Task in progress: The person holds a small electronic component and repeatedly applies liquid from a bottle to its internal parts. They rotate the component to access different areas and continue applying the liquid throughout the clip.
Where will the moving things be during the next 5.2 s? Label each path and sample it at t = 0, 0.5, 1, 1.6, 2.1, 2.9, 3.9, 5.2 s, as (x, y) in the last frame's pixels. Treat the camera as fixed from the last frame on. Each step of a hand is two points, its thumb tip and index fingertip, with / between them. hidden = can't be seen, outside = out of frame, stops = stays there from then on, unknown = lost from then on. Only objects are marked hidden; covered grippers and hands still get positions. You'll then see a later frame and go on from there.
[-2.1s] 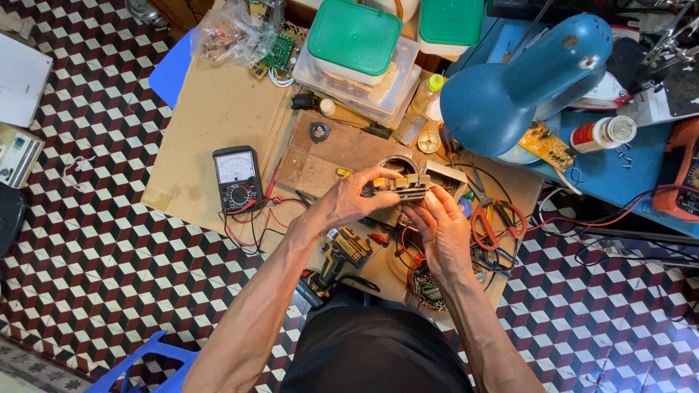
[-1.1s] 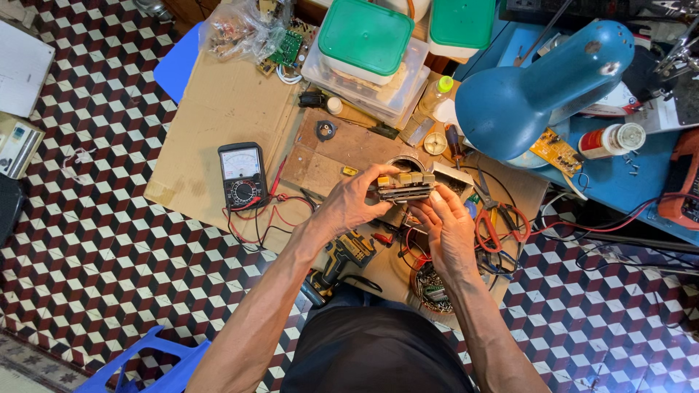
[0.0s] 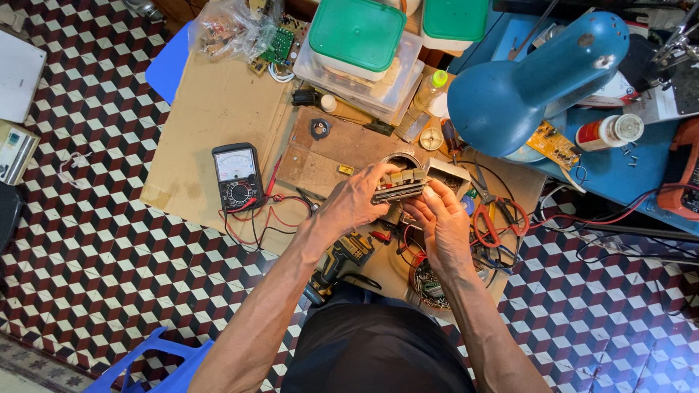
small metal push-button switch assembly: (400, 186) (399, 184) (400, 183) (401, 181) (401, 183) (405, 185) (342, 179) (391, 167)
clear oil bottle with lime-green cap: (428, 94) (428, 94) (428, 94) (428, 94) (428, 94) (428, 94) (428, 94) (423, 226)
left hand: (387, 205)/(395, 167) (392, 199)/(391, 167) (392, 199)/(394, 168) (376, 200)/(372, 169) (377, 204)/(376, 176) (406, 198)/(400, 172) (358, 174)/(347, 171) (379, 170)/(393, 163)
right hand: (430, 190)/(423, 179) (429, 187)/(421, 179) (431, 189)/(424, 176) (434, 188)/(427, 176) (433, 190)/(426, 179) (428, 190)/(423, 182) (422, 147)/(428, 140) (410, 237)/(427, 216)

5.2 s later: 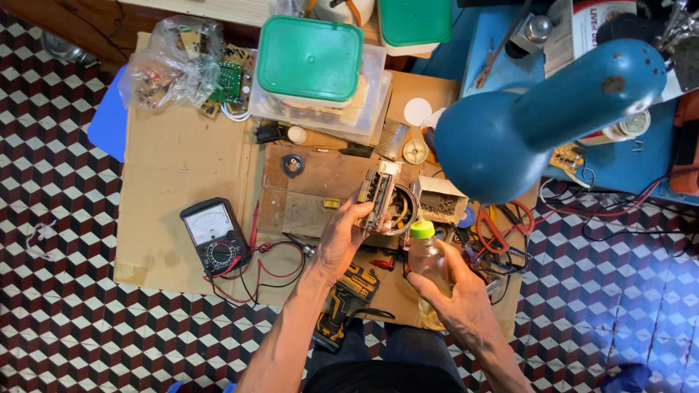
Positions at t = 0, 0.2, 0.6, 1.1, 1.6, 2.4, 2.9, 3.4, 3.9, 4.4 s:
small metal push-button switch assembly: (380, 194) (396, 191) (398, 190) (389, 188) (385, 192) (381, 196) stops
clear oil bottle with lime-green cap: (428, 267) (449, 261) (443, 260) (429, 253) (425, 254) (426, 262) (424, 263) (424, 252) stops
left hand: (367, 203)/(381, 186) (386, 203)/(389, 174) (395, 197)/(387, 162) (392, 202)/(378, 168) (385, 207)/(371, 174) (383, 213)/(368, 179) (383, 213)/(370, 181) stops
right hand: (415, 276)/(430, 241) (432, 265)/(448, 230) (426, 267)/(432, 234) (410, 256)/(408, 245) (404, 258)/(404, 245) (406, 259)/(404, 252) (404, 258)/(402, 255) (406, 250)/(406, 249) stops

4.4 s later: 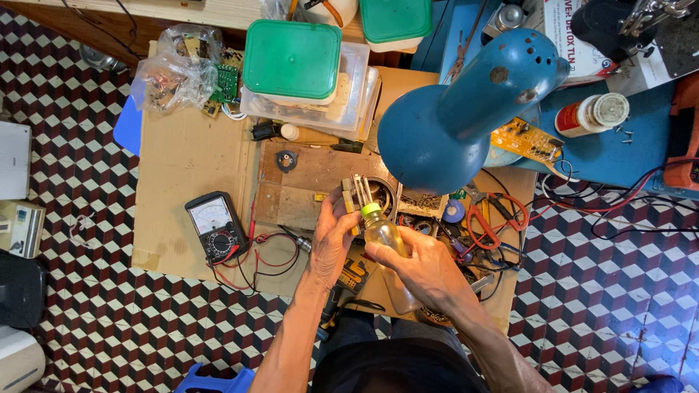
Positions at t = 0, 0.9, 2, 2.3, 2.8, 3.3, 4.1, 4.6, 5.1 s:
small metal push-button switch assembly: (357, 198) (357, 195) (354, 200) (356, 200) (355, 197) (357, 201) (356, 208) (355, 204) (339, 183)
clear oil bottle with lime-green cap: (388, 250) (396, 267) (389, 269) (393, 268) (406, 279) (403, 275) (404, 280) (401, 274) (405, 269)
left hand: (356, 213)/(348, 184) (354, 211)/(345, 181) (353, 217)/(346, 185) (354, 215)/(346, 183) (341, 198)/(341, 181) (344, 202)/(343, 182) (343, 226)/(342, 196) (343, 216)/(339, 188) (321, 187)/(323, 170)
right hand: (374, 247)/(381, 246) (381, 264)/(384, 259) (374, 268)/(384, 263) (376, 267)/(384, 259) (392, 277)/(397, 265) (389, 273)/(395, 267) (390, 277)/(398, 275) (386, 275)/(397, 272) (389, 270)/(397, 265)

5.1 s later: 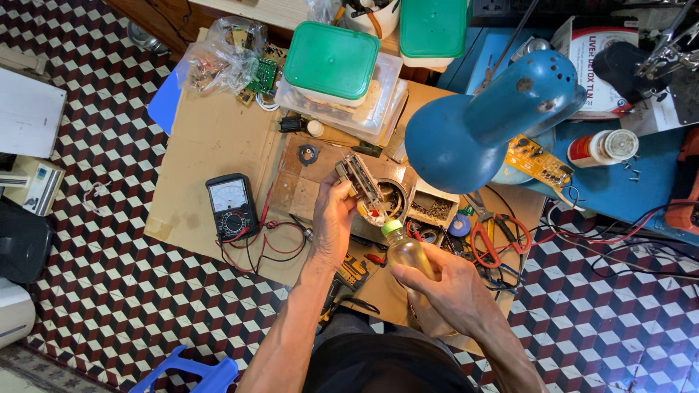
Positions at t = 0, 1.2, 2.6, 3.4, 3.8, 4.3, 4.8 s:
small metal push-button switch assembly: (360, 182) (371, 193) (355, 189) (303, 226) (304, 219) (296, 220) (299, 214)
clear oil bottle with lime-green cap: (413, 271) (417, 273) (433, 275) (361, 149) (402, 88) (402, 105) (394, 101)
left hand: (344, 183)/(347, 169) (358, 197)/(358, 171) (339, 191)/(341, 173) (287, 226)/(294, 218) (289, 220)/(298, 213) (281, 219)/(293, 214) (283, 210)/(295, 202)
right hand: (398, 268)/(405, 268) (398, 269)/(406, 274) (422, 273)/(430, 253) (400, 157)/(398, 122) (421, 96)/(447, 77) (425, 111)/(449, 94) (417, 139)/(451, 118)

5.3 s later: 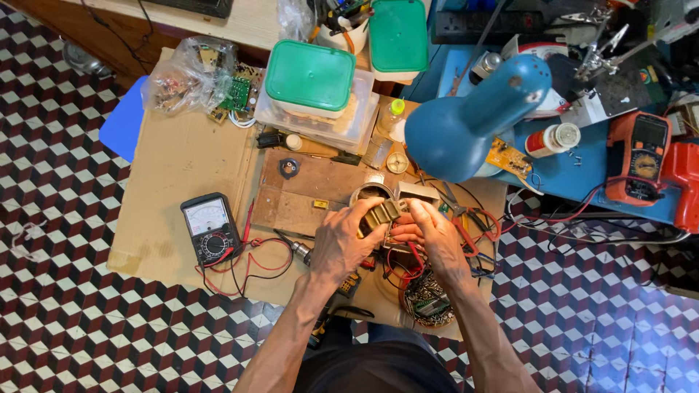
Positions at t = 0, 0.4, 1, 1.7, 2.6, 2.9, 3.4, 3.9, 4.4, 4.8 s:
small metal push-button switch assembly: (382, 214) (408, 214) (419, 211) (416, 197) (410, 199) (405, 201) (406, 203) (408, 203) stops
left hand: (386, 225)/(379, 197) (411, 230)/(403, 196) (422, 229)/(417, 192) (387, 197)/(391, 192) (383, 195)/(380, 190) (379, 196)/(372, 188) (383, 200)/(376, 188) (386, 209)/(378, 194) (391, 220)/(383, 196) (386, 223)/(380, 202)
right hand: (414, 203)/(402, 204) (430, 206)/(419, 201) (435, 225)/(426, 195) (435, 215)/(435, 185) (429, 218)/(431, 192) (424, 218)/(427, 195) (429, 214)/(431, 200) (432, 214)/(435, 200) (436, 222)/(440, 204) (437, 225)/(441, 205)

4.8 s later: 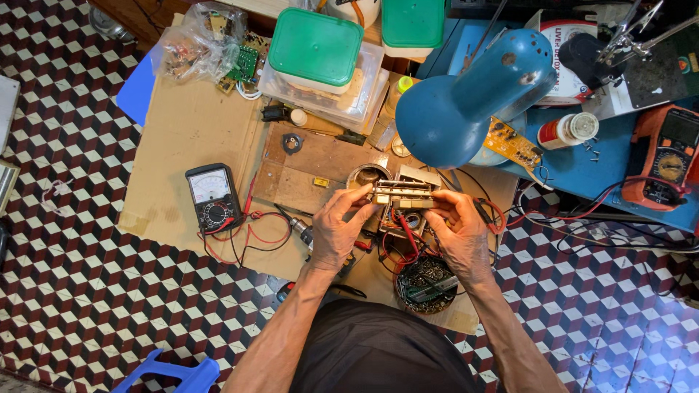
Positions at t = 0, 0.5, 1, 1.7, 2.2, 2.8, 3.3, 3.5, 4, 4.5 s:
left hand: (374, 208)/(370, 186) (373, 201)/(365, 178) (392, 203)/(365, 181) (380, 201)/(372, 184) (369, 208)/(364, 188) (392, 218)/(372, 185) (386, 203)/(362, 184) (390, 203)/(365, 180) (379, 212)/(375, 190) (376, 213)/(371, 196)

